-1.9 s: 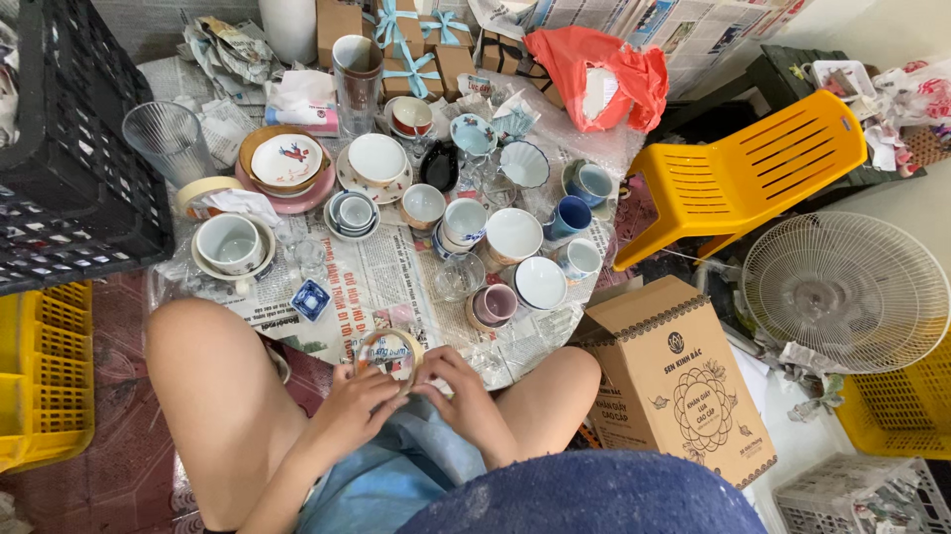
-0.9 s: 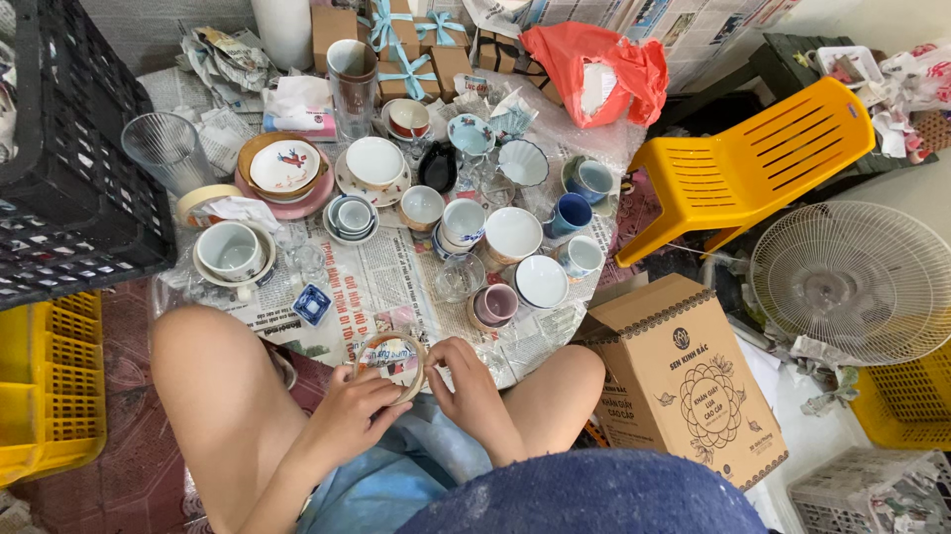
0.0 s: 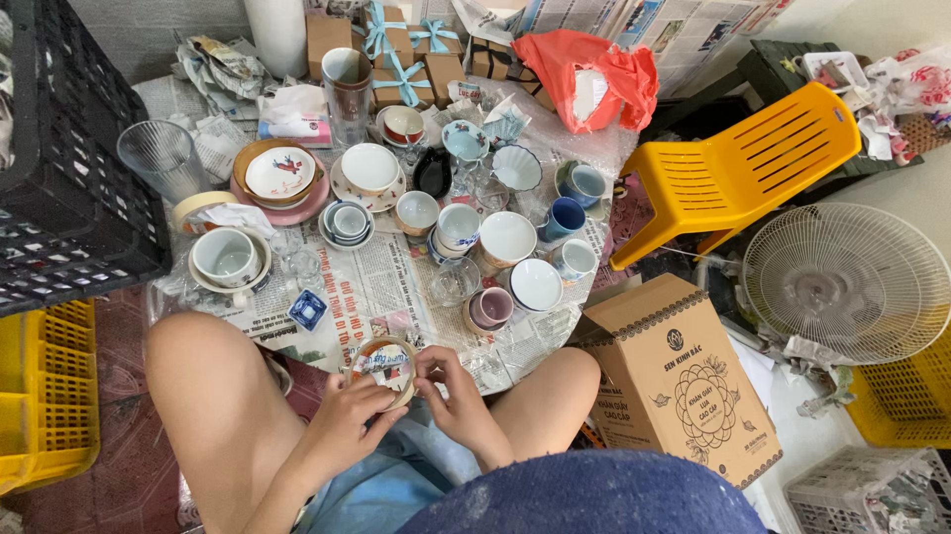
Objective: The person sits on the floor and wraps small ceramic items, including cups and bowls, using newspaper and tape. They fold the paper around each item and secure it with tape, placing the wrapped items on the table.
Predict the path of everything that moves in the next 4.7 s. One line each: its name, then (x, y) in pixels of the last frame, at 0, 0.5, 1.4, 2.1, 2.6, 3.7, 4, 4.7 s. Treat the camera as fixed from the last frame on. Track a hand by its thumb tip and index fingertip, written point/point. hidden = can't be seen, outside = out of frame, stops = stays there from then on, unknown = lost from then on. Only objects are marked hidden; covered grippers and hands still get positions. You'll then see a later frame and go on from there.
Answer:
thin masking tape roll with brown core: (383, 374) (383, 372) (397, 374) (374, 374) (360, 395) (380, 293) stops
small newspaper-wrapped ceramic item: (382, 360) (382, 360) (382, 360) (382, 360) (382, 360) (400, 354) stops
left hand: (403, 414)/(396, 407) (398, 411)/(392, 407) (394, 385)/(389, 365) (400, 389)/(408, 367) (387, 397)/(384, 393) (410, 365)/(410, 323) (405, 359)/(401, 319) (404, 363)/(402, 336)
right hand: (415, 380)/(420, 356) (421, 371)/(423, 362) (442, 371)/(431, 377) (415, 389)/(421, 387) (408, 405)/(413, 402) (435, 342)/(429, 336) (426, 351)/(446, 328) (412, 364)/(447, 323)

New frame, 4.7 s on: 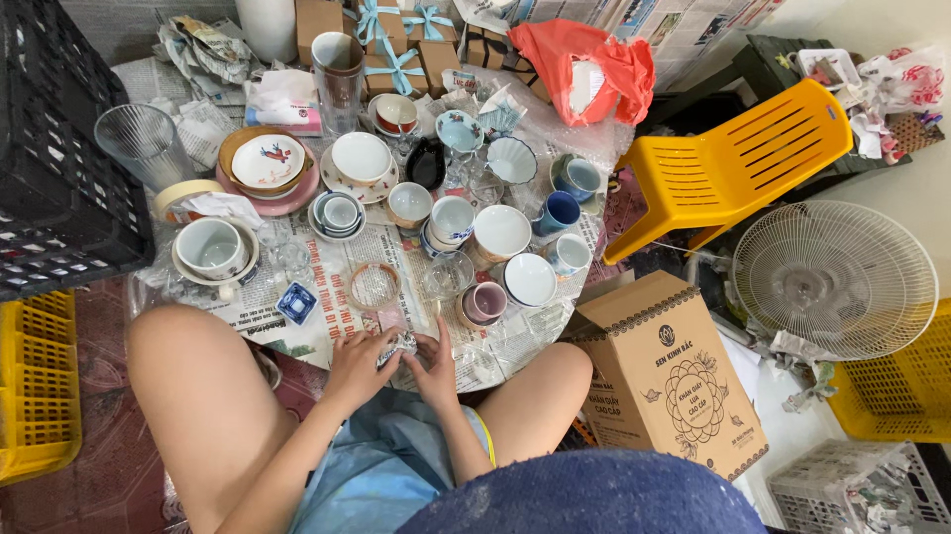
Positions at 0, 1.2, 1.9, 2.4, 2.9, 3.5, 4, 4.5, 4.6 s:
left hand: (396, 357)/(394, 329) (400, 363)/(392, 350) (402, 365)/(396, 347) (398, 360)/(398, 341) (394, 353)/(394, 342) (398, 380)/(388, 335) (373, 365)/(369, 352) (374, 363)/(380, 350) (379, 355)/(376, 341)
right hand: (404, 357)/(440, 317) (414, 345)/(410, 356) (408, 348)/(406, 359) (415, 360)/(443, 356) (408, 352)/(431, 357) (403, 368)/(412, 333) (410, 360)/(422, 342) (397, 365)/(398, 352) (397, 363)/(401, 353)

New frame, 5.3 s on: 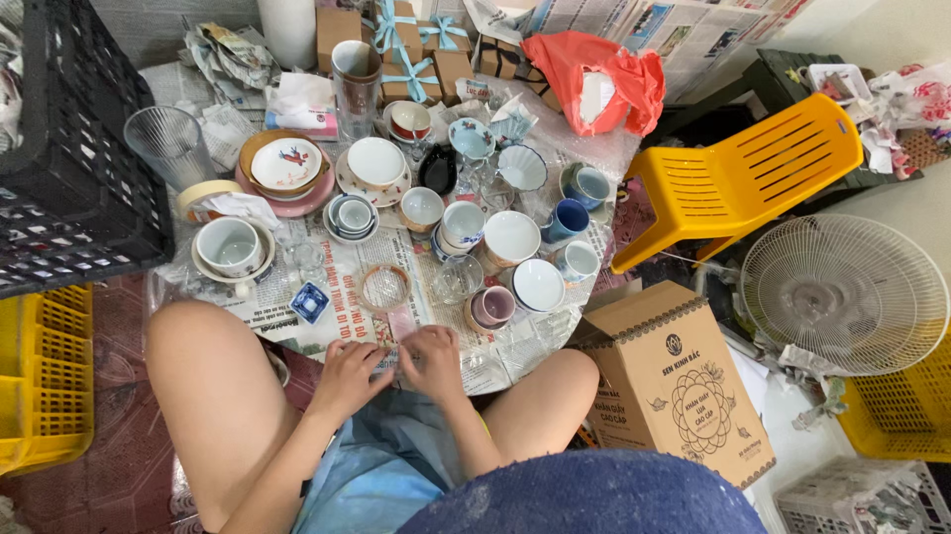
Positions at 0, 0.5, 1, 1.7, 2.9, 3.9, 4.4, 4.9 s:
thin masking tape roll with brown core: (385, 288) (385, 292) (390, 331) (388, 368) (377, 402) (372, 313) (370, 274) (370, 274)
small newspaper-wrapped ceramic item: (388, 357) (382, 342) (387, 337) (387, 337) (387, 337) (387, 337) (382, 336) (383, 346)
left hand: (391, 372)/(384, 352) (359, 344)/(367, 322) (387, 352)/(362, 305) (400, 397)/(384, 332) (393, 384)/(398, 371) (396, 291)/(403, 280) (375, 302)/(402, 261) (379, 367)/(365, 352)
right hand: (401, 351)/(405, 349) (401, 279)/(401, 267) (396, 350)/(417, 327) (420, 354)/(424, 354) (395, 374)/(420, 364) (437, 343)/(451, 327) (389, 343)/(415, 307) (394, 352)/(429, 318)

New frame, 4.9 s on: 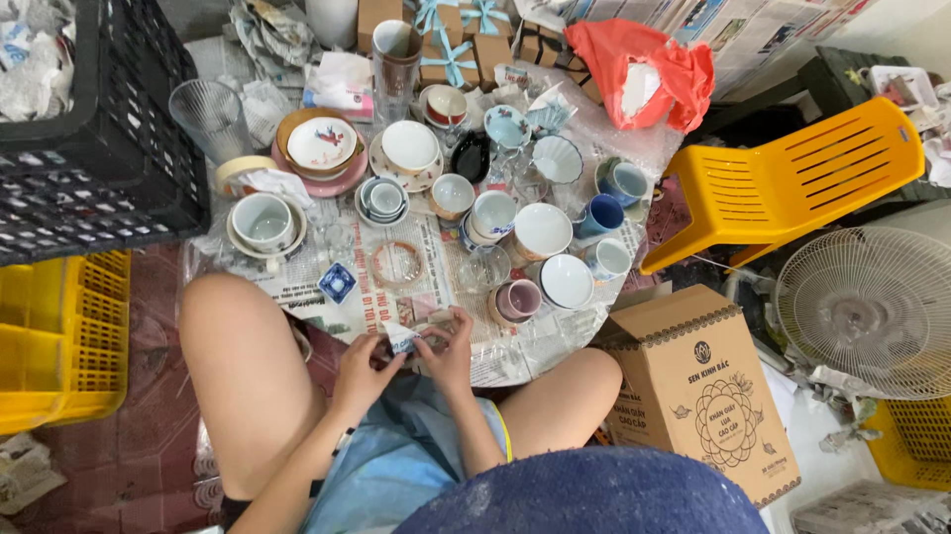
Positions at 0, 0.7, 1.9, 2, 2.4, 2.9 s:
left hand: (400, 358)/(387, 342) (393, 361)/(384, 343) (411, 354)/(395, 337) (407, 353)/(387, 321) (414, 366)/(399, 328) (409, 371)/(404, 341)
right hand: (416, 345)/(451, 312) (412, 339)/(447, 311) (409, 328)/(424, 283) (408, 326)/(428, 283) (408, 341)/(438, 300) (427, 348)/(450, 319)

